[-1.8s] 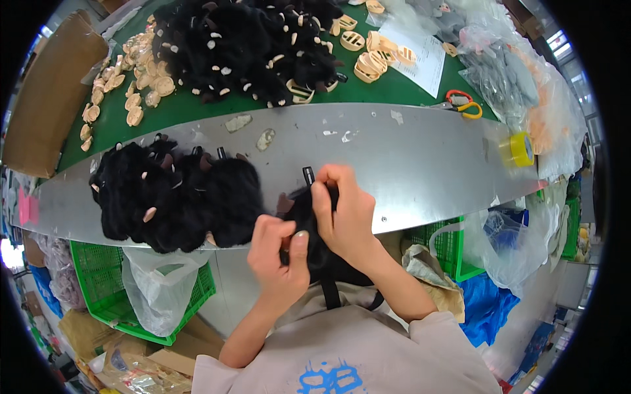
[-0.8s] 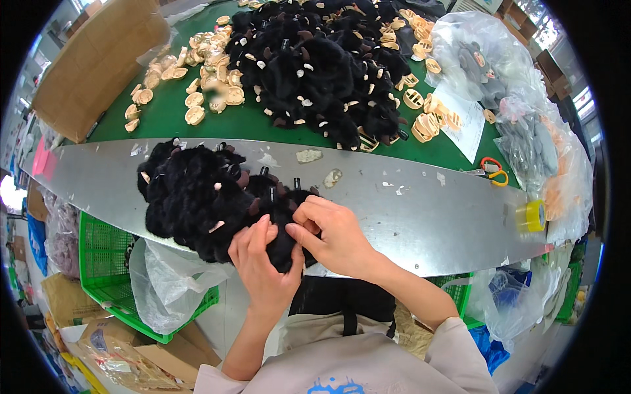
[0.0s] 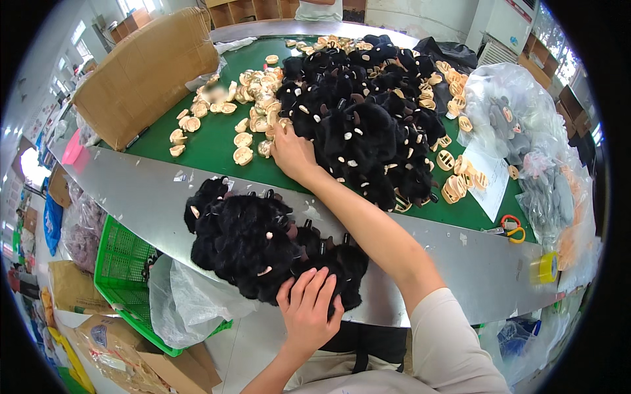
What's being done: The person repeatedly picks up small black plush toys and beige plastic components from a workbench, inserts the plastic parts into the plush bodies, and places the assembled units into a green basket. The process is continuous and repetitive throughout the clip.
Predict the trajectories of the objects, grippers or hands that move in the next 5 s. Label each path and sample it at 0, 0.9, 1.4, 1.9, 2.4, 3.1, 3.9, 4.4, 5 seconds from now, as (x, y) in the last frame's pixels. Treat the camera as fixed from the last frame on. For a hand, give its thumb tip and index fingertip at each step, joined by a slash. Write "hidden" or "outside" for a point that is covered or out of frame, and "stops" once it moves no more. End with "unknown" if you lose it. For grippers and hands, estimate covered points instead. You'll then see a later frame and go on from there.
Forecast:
black plush toy: (312, 268) (319, 283) stops
black plush toy: (380, 189) (381, 185) (388, 280) (385, 310) (388, 325) (358, 328) stops
shiny gold plastic face piece: (276, 130) hidden hidden hidden hidden (411, 349) (399, 343) (399, 340) (385, 337)
left hand: (336, 298)/(332, 280) (374, 327)/(377, 304) (384, 330)/(372, 296) (377, 318)/(368, 288) (383, 355)/(382, 323) (365, 317)/(370, 305) (366, 322)/(373, 317) (366, 328)/(371, 320) (368, 325)/(367, 320)
right hand: (276, 146)/(278, 130) (388, 199)/(397, 192) (393, 320)/(404, 312) (395, 322)/(405, 311) (382, 347)/(396, 340) (402, 350)/(406, 334) (385, 343)/(390, 328) (386, 340)/(389, 325) (374, 334)/(391, 320)

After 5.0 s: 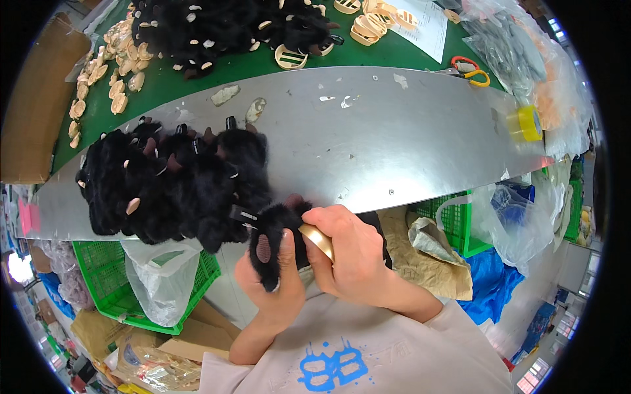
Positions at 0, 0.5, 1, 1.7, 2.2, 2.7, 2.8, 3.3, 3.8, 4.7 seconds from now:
black plush toy: (277, 241) (275, 216) (309, 243) (315, 245) (309, 237) (311, 223) (310, 224) (302, 245) (305, 242) (320, 296)
shiny gold plastic face piece: (317, 242) (307, 226) (348, 228) (347, 218) (345, 233) (334, 217) (327, 219) (332, 247) (329, 253) hidden
left hand: (284, 231)/(284, 224) (272, 231)/(273, 212) (286, 236)/(297, 214) (304, 259)/(317, 222) (316, 242)/(311, 217) (316, 229)/(300, 223) (319, 229)/(299, 221) (315, 251)/(306, 234) (293, 245)/(296, 236) (310, 291)/(305, 286)
right hand: (304, 241)/(311, 216) (286, 259)/(286, 209) (313, 246)/(323, 209) (324, 228)/(325, 199) (336, 234)/(334, 198) (319, 218)/(317, 183) (323, 221)/(316, 182) (348, 265)/(305, 223) (329, 275)/(312, 215) (334, 310)/(330, 288)

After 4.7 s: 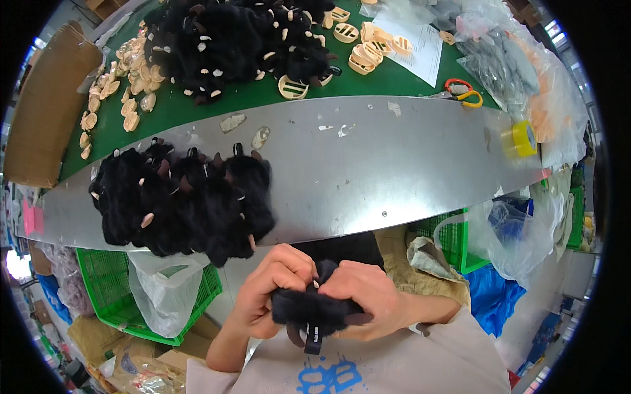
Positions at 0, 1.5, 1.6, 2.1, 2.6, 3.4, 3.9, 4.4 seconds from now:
black plush toy: (315, 305) (309, 266) (307, 260) (306, 251) (279, 233) (267, 267) (275, 289) (283, 246)
beige slotted plastic disc: (293, 87) (293, 87) (293, 87) (293, 87) (288, 88) (273, 273) (290, 302) (297, 255)
left hand: (306, 301)/(302, 296) (322, 294)/(282, 245) (305, 298)/(270, 228) (312, 268)/(284, 222) (278, 249)/(264, 224) (288, 272)/(285, 259) (314, 284)/(277, 268) (278, 254)/(273, 253)
right hand: (329, 319)/(324, 298) (327, 288)/(328, 277) (323, 279)/(324, 274) (328, 258)/(325, 225) (288, 98)/(299, 92) (252, 232)/(280, 236) (264, 254)/(285, 263) (285, 264)/(309, 239)

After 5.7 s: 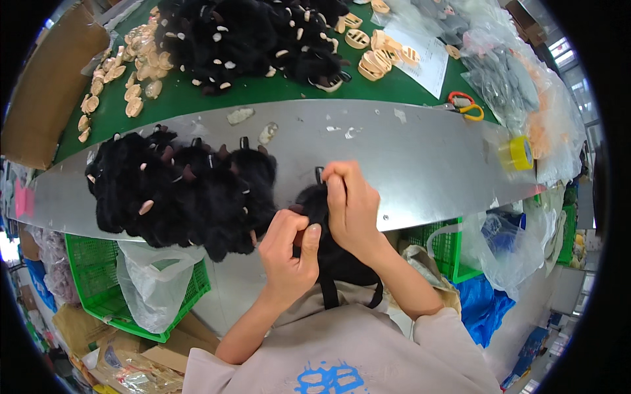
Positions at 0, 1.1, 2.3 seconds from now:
black plush toy: (315, 217) (199, 188) hidden
bunch of black plush toys: (170, 190) (162, 193) (190, 155)
left hand: (314, 225)/(305, 233) (104, 179)/(98, 162) (171, 158)/(142, 142)
right hand: (325, 186)/(328, 179) (228, 206)/(252, 165) (229, 141)/(213, 142)

